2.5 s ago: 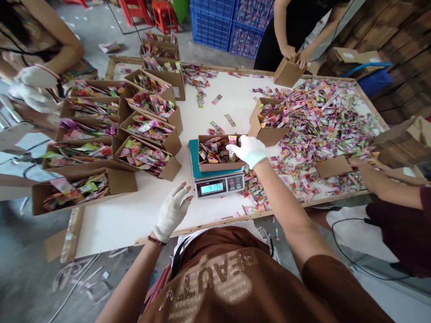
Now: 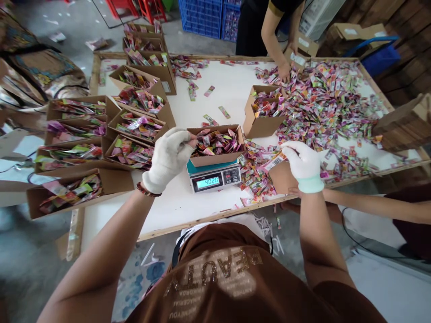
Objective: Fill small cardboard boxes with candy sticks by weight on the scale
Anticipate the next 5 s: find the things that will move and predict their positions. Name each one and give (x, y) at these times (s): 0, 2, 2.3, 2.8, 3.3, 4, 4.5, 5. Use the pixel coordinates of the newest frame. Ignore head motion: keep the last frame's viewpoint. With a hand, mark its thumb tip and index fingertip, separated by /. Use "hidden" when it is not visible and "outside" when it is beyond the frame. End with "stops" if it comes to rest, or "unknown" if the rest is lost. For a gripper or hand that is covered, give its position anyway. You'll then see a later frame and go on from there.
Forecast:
small cardboard box of candy sticks: (215, 144) hidden (82, 199) stops
small cardboard box of candy sticks: (284, 176) (205, 142) (212, 141) stops
handful of candy sticks: hidden hidden hidden (240, 119) (272, 129) hidden hidden hidden
right hand: (285, 149)/(281, 147) (219, 138)/(216, 124) unknown

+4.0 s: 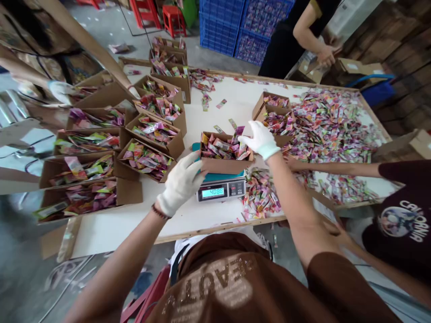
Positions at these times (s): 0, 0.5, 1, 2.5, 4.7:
small cardboard box of candy sticks: (226, 153) (226, 153) (226, 151) (219, 158) (89, 198)
left hand: (204, 172)/(204, 166) (218, 152)/(219, 146) (232, 162)/(230, 156) (218, 170)/(219, 174) (101, 213)/(103, 205)
right hand: (242, 138)/(247, 126) (284, 146)/(277, 143) (263, 147)/(260, 140) (246, 151)/(247, 151) (237, 168)/(236, 160)

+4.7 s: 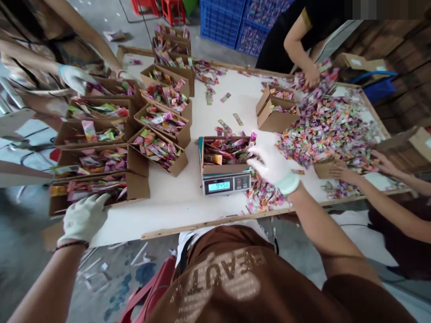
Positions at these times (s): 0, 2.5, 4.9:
small cardboard box of candy sticks: (98, 190) (108, 172) (93, 176)
small cardboard box of candy sticks: hidden (311, 187) (301, 192)
left hand: (111, 205)/(113, 197) (94, 179)/(130, 173) unknown
right hand: (248, 161)/(247, 153) (251, 181)/(248, 183) (298, 188)/(307, 182)

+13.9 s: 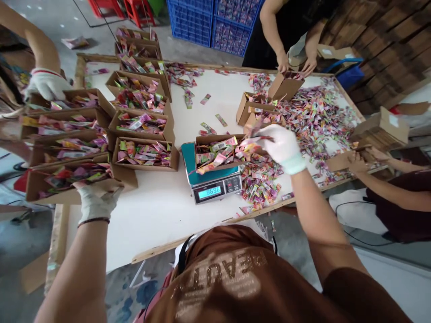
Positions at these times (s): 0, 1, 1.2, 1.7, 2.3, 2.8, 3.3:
handful of candy sticks: hidden (212, 148) (230, 137) (293, 161) hidden hidden hidden
right hand: (258, 138)/(254, 136) (210, 151)/(209, 149) (237, 136)/(232, 136) (300, 163)/(298, 157) (243, 147)/(244, 148) (255, 143)/(250, 140) (261, 134)/(257, 138)

